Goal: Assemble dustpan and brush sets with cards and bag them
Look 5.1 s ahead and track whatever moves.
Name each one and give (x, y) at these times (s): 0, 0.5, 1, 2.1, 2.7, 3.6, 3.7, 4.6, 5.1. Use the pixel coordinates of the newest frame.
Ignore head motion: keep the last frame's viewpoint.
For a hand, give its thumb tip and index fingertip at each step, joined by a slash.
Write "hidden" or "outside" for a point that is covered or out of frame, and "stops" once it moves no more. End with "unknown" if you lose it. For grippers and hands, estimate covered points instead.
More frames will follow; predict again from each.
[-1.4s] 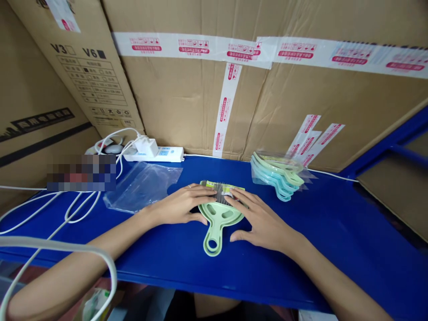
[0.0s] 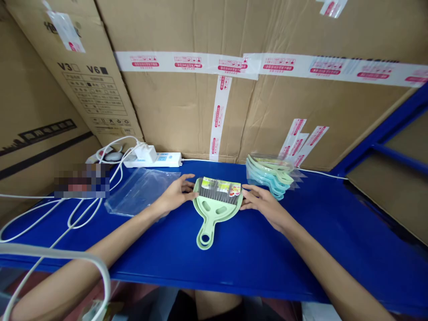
green dustpan and brush set: (215, 205) (216, 233) (210, 218) (211, 228) (209, 223) (234, 192) (238, 195) (242, 210) (249, 220)
yellow and white label card: (221, 187) (238, 225) (230, 207) (230, 218) (225, 219) (249, 190) (253, 194) (255, 205) (262, 213)
clear plastic bag: (142, 192) (142, 192) (142, 192) (142, 192) (142, 192) (189, 218) (188, 224) (196, 238) (200, 243)
left hand: (201, 193)/(196, 177) (212, 199)/(212, 196) (205, 188)/(205, 186) (213, 206)/(218, 200) (205, 194)/(211, 186) (196, 198)/(196, 200) (198, 202)/(199, 204) (209, 218)/(212, 220) (212, 219)/(214, 224)
right hand: (241, 189)/(239, 185) (232, 194)/(222, 203) (230, 202)/(233, 206) (226, 229)/(214, 204) (224, 235)/(215, 197) (245, 205)/(243, 172) (249, 208)/(242, 176) (257, 221)/(242, 184) (261, 233)/(242, 194)

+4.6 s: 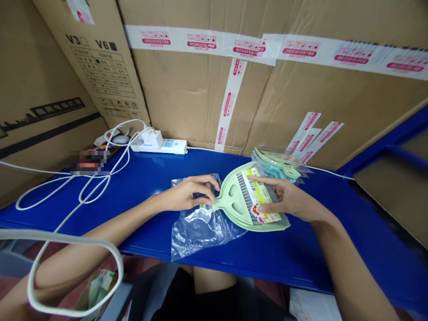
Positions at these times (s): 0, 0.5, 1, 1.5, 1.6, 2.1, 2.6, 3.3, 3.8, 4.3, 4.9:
green dustpan and brush set: (247, 199) (254, 209) (233, 198) (235, 174) (233, 176) (227, 181) (226, 182) (223, 182) (221, 179) stops
yellow and white label card: (261, 195) (268, 203) (245, 196) (252, 179) (251, 180) (246, 185) (244, 184) (241, 188) (235, 185) stops
clear plastic bag: (203, 220) (206, 225) (204, 202) (220, 171) (216, 176) (221, 182) (224, 183) (227, 184) (230, 184) stops
left hand: (214, 203)/(217, 206) (217, 205)/(219, 210) (216, 197)/(220, 190) (206, 174)/(207, 160) (208, 181)/(210, 162) (204, 167)/(211, 164) (201, 166)/(211, 167) (199, 164)/(206, 169) (194, 161)/(202, 165) stops
right hand: (262, 210)/(249, 174) (266, 221)/(249, 184) (242, 211)/(236, 176) (245, 189)/(256, 158) (243, 191)/(253, 159) (239, 197)/(243, 165) (250, 179)/(253, 158) (255, 175)/(250, 176) (256, 177)/(267, 165) (256, 177)/(254, 175) (251, 182)/(251, 179)

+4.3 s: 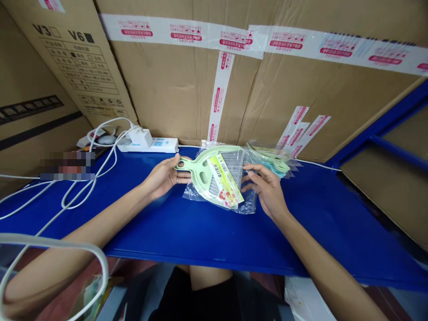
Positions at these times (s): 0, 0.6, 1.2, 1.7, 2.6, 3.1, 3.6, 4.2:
green dustpan and brush set: (212, 175) (212, 175) (214, 178) (215, 177) (215, 175) (223, 173) (282, 146) (264, 151)
yellow and white label card: (225, 180) (226, 182) (222, 186) (231, 181) (229, 179) (239, 178) (282, 138) (264, 144)
clear plastic bag: (220, 178) (221, 178) (220, 181) (222, 180) (224, 179) (233, 177) (282, 146) (263, 150)
left hand: (183, 154)/(191, 160) (184, 155)/(192, 161) (185, 158)/(193, 164) (186, 158)/(194, 163) (186, 157)/(193, 162) (191, 157)/(201, 163) (195, 162)/(209, 176) (200, 170)/(210, 188)
right hand: (246, 172)/(244, 170) (241, 177)/(241, 174) (233, 190)/(225, 180) (228, 192)/(232, 178) (248, 169)/(260, 160) (246, 176)/(251, 164) (282, 128)/(276, 128) (275, 157)/(269, 150)

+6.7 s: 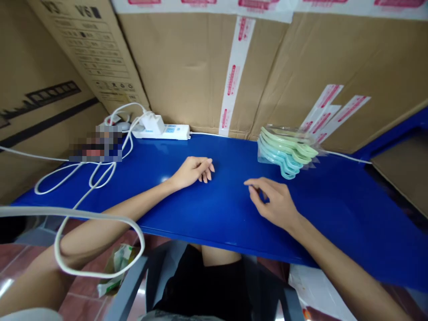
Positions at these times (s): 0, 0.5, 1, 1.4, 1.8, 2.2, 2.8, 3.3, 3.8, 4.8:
green dustpan and brush set: (288, 143) (288, 143) (288, 143) (288, 143) (286, 138) (281, 138) (283, 139) (284, 138) (293, 120) (260, 159)
yellow and white label card: (286, 134) (286, 134) (286, 134) (286, 134) (285, 131) (279, 130) (282, 131) (284, 131) (290, 111) (232, 155)
clear plastic bag: (288, 141) (288, 141) (288, 141) (288, 141) (286, 136) (280, 136) (283, 136) (285, 136) (293, 119) (258, 165)
bagged green dustpan set: (286, 149) (286, 149) (286, 149) (286, 149) (284, 145) (279, 144) (281, 145) (283, 144) (292, 136) (260, 180)
left hand: (214, 160)/(212, 172) (214, 160)/(212, 172) (212, 162)/(210, 173) (214, 151)/(211, 162) (215, 156)/(212, 167) (213, 158)/(211, 169) (214, 159)/(211, 170) (213, 156)/(211, 167) (213, 154)/(211, 164) (219, 175)/(221, 155)

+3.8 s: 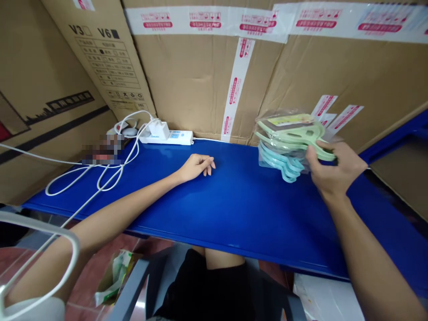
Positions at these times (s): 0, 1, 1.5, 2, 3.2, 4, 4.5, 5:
green dustpan and brush set: (292, 128) (261, 163) (260, 166) (260, 166) (237, 176) (229, 169) stops
yellow and white label card: (289, 119) (235, 160) (237, 163) (236, 164) (205, 155) (238, 187) (239, 184) (239, 183)
clear plastic bag: (292, 127) (258, 169) (258, 172) (258, 173) (229, 180) (222, 183) stops
bagged green dustpan set: (291, 143) (261, 183) (261, 189) (261, 190) (238, 197) (229, 200) stops
left hand: (217, 158)/(214, 169) (223, 178)/(225, 160) (222, 188)/(223, 167) (220, 187)/(227, 170) (196, 154)/(196, 158) (231, 187)/(224, 185) (233, 188)/(224, 184) (234, 190)/(226, 182)
right hand: (309, 148)/(312, 146) (289, 154)/(294, 150) (291, 154)/(294, 150) (290, 154)/(293, 151) (264, 169)/(267, 166) (233, 194)/(235, 190) (239, 189)/(236, 186) (240, 190)/(236, 182)

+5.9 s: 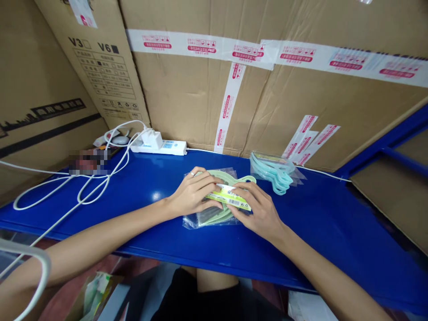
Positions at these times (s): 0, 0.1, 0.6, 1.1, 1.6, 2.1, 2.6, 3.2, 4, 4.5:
yellow and white label card: (230, 196) (231, 195) (230, 191) (230, 190) (226, 185) (228, 179) (229, 182) (230, 187) (230, 190) (230, 191)
left hand: (224, 202)/(219, 192) (224, 204)/(219, 192) (221, 202)/(217, 188) (219, 196)/(222, 182) (217, 194)/(219, 174) (215, 186)/(217, 166) (215, 180)/(215, 169) (219, 183)/(216, 177) (221, 187)/(216, 180) (221, 188)/(216, 181)
right hand: (232, 201)/(229, 192) (233, 201)/(231, 193) (237, 198)/(237, 189) (238, 198)/(239, 189) (241, 195)/(240, 186) (244, 189)/(242, 184) (246, 188)/(243, 188) (237, 197)/(234, 193) (234, 200)/(235, 196) (233, 201)/(234, 196)

